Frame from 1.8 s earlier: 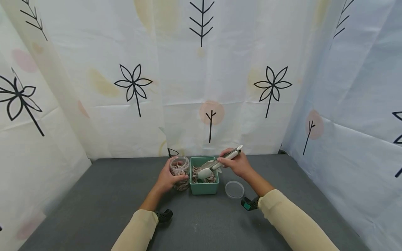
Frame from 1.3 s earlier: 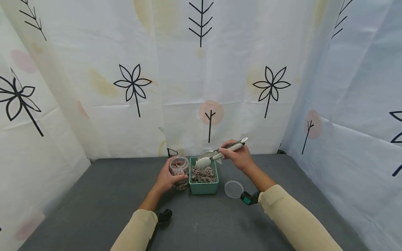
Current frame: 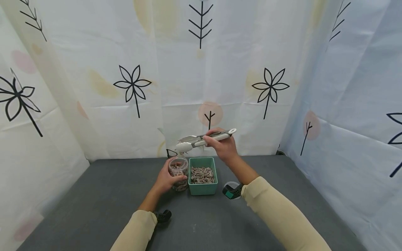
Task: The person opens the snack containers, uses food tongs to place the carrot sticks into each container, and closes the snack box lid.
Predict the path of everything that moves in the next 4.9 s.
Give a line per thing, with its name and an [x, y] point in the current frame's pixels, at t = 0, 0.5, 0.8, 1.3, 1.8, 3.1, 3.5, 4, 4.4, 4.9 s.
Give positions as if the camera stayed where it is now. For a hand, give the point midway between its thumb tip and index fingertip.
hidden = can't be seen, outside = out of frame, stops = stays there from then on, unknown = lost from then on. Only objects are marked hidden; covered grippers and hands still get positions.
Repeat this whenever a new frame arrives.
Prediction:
white and metal food tongs: [204, 140] [199, 151] [201, 149] [199, 153] [202, 150] [218, 167] [217, 166] [215, 163] stops
right hand: [204, 136] [199, 148] [202, 146] [199, 151] [202, 147] [215, 164] [214, 164] [213, 162] stops

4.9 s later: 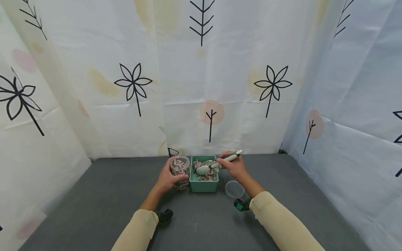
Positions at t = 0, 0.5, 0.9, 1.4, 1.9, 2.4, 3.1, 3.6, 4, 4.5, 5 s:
white and metal food tongs: [219, 162] [223, 159] [223, 150] [213, 148] [208, 150] [211, 148] [224, 150] [221, 161] [218, 162] stops
right hand: [218, 160] [223, 156] [223, 148] [213, 145] [209, 149] [213, 146] [225, 148] [218, 159] stops

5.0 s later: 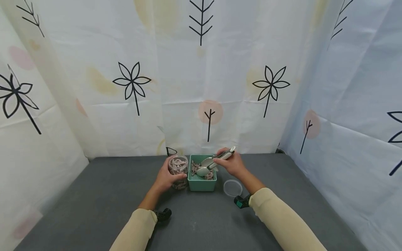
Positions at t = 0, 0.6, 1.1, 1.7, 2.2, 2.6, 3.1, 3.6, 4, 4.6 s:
white and metal food tongs: [216, 161] [218, 161] [219, 160] [222, 156] [219, 144] [207, 142] [200, 148] [204, 148] [200, 150] [218, 148]
right hand: [215, 158] [216, 159] [218, 158] [221, 153] [217, 142] [206, 140] [199, 145] [202, 145] [199, 147] [218, 146]

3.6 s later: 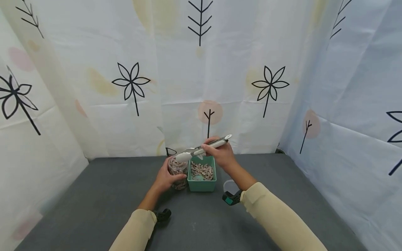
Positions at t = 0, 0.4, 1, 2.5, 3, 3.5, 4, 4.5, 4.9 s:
white and metal food tongs: [203, 148] [199, 150] [217, 148] [214, 161] [213, 160] [214, 160] [218, 156] [216, 146] [206, 145]
right hand: [201, 146] [198, 147] [217, 146] [213, 159] [210, 158] [212, 158] [217, 153] [214, 144] [205, 142]

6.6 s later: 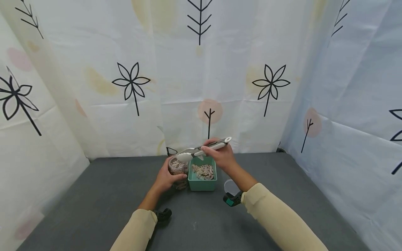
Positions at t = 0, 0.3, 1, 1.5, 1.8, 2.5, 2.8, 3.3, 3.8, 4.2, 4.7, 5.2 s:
white and metal food tongs: [203, 149] [202, 151] [200, 151] [217, 147] [226, 146] [244, 153] [250, 153] [255, 160] [259, 166] [259, 171] [261, 176] [260, 176]
right hand: [201, 148] [201, 149] [200, 149] [218, 145] [228, 144] [247, 151] [252, 151] [257, 157] [270, 165] [273, 176] [274, 183] [271, 186]

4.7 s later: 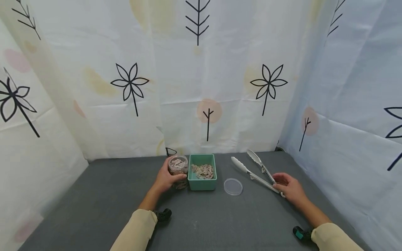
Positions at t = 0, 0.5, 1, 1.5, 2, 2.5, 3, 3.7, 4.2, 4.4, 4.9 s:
clear round plastic lid: [233, 187] [233, 187] [233, 187] [233, 187] [233, 187] [233, 187] [232, 184] [224, 166] [204, 157] [194, 158] [178, 164]
right hand: [272, 182] [270, 184] [267, 177] [253, 169] [238, 173] [228, 184] [227, 186] [220, 167] [199, 157] [190, 160] [175, 167]

